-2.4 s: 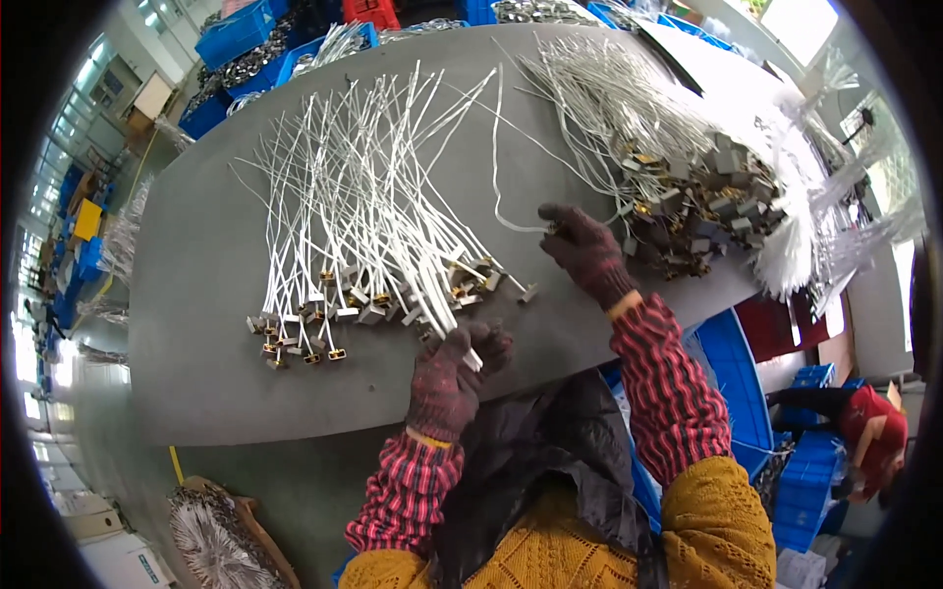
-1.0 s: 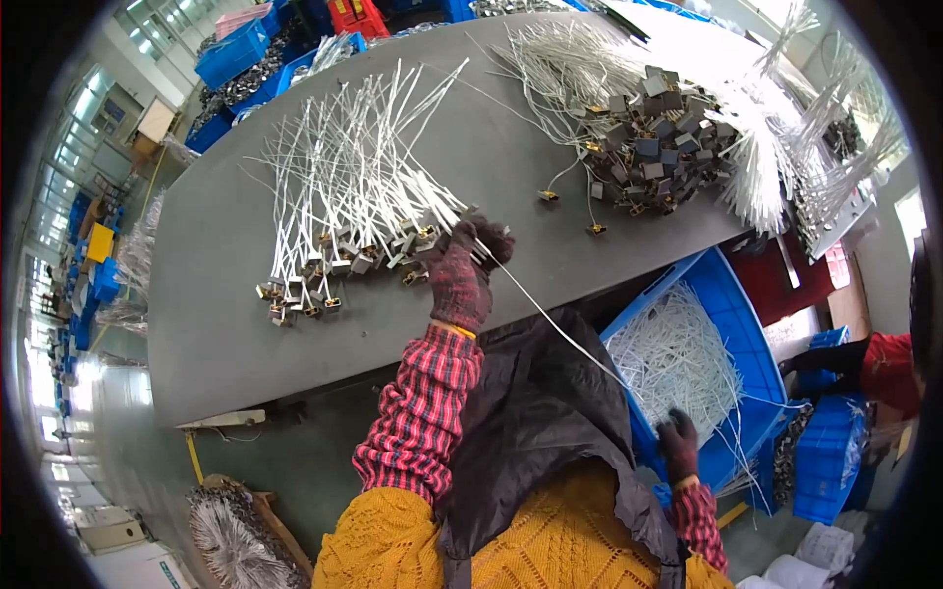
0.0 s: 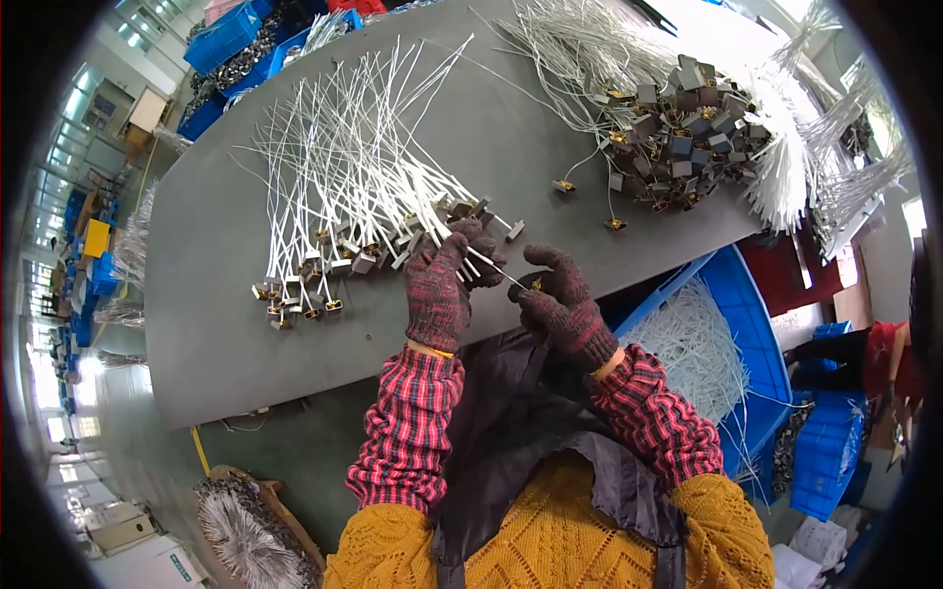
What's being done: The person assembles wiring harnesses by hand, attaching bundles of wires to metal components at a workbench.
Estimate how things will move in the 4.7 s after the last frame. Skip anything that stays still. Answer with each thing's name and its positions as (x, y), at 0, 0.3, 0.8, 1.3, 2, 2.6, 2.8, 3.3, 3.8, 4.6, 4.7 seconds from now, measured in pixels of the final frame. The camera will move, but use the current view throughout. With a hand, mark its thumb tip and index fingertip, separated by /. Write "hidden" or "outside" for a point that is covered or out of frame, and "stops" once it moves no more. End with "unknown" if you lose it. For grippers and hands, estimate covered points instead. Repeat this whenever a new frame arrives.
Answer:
bunch of white insulating sleeves: (439, 231) (435, 238) (435, 232) (332, 243) (576, 223) (519, 194) (532, 202) (455, 162) (531, 204) (531, 235) (518, 219)
white wire with metal component: (504, 274) (494, 276) (478, 271) hidden hidden hidden hidden hidden hidden hidden hidden
white wire with metal component: (611, 206) (611, 206) (611, 206) (611, 206) (607, 351) (620, 341) (612, 341) (449, 212) hidden hidden hidden
white wire with metal component: (569, 177) (569, 177) (569, 177) (569, 177) (569, 177) (569, 177) (569, 177) (569, 177) (599, 223) (620, 355) (614, 343)
left hand: (454, 234)/(473, 231) (456, 243)/(479, 247) (457, 248)/(469, 246) (348, 247)/(357, 246) (596, 243)/(606, 255) (546, 207)/(561, 209) (561, 225)/(576, 229) (456, 227)/(453, 218) (537, 235)/(541, 244) (559, 247)/(574, 251) (541, 227)/(561, 232)
right hand: (524, 297)/(531, 255) (508, 303)/(516, 249) (486, 297)/(494, 247) (549, 239)/(560, 197) (594, 403)/(592, 383) (689, 488)/(694, 479) (688, 456)/(690, 444) (525, 220)/(528, 190) (564, 292)/(558, 270) (691, 459)/(691, 450) (693, 471)/(693, 462)

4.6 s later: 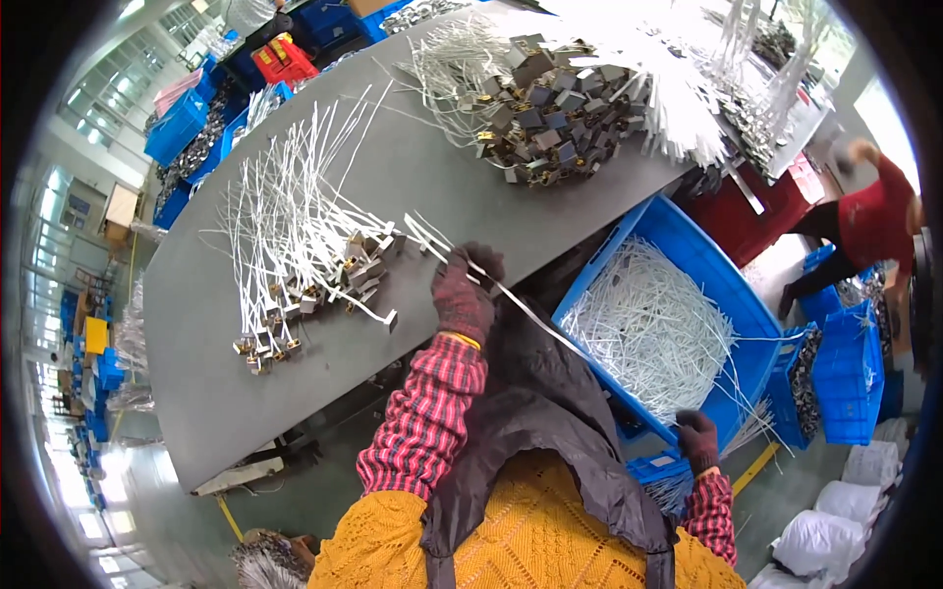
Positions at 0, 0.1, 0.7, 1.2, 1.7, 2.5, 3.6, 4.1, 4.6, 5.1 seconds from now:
bunch of white insulating sleeves: (433, 244) (416, 233) (426, 239) (317, 241) (349, 256) (377, 235) (478, 198) (442, 207) (413, 231) hidden
white wire with metal component: (557, 334) (548, 324) (537, 319) (385, 261) (399, 265) hidden hidden hidden hidden hidden
white wire with metal component: hidden hidden hidden hidden hidden (564, 158) (591, 323) (563, 318) (425, 271) (347, 312)
left hand: (461, 248)/(477, 248) (438, 234)/(458, 234) (454, 254)/(473, 252) (327, 233)/(349, 229) (370, 250)/(393, 252) (387, 239)/(403, 228) (505, 221)/(522, 221) (463, 232)/(487, 231) (432, 274)/(440, 280) (261, 343)/(274, 347)
right hand: (681, 425)/(679, 415) (690, 437)/(688, 427) (661, 401)/(661, 380) (428, 288)/(422, 249) (420, 287)/(414, 247) (559, 165)/(569, 145) (698, 469)/(700, 463) (699, 447)/(702, 437) (467, 298)/(468, 251) (380, 330)/(366, 308)

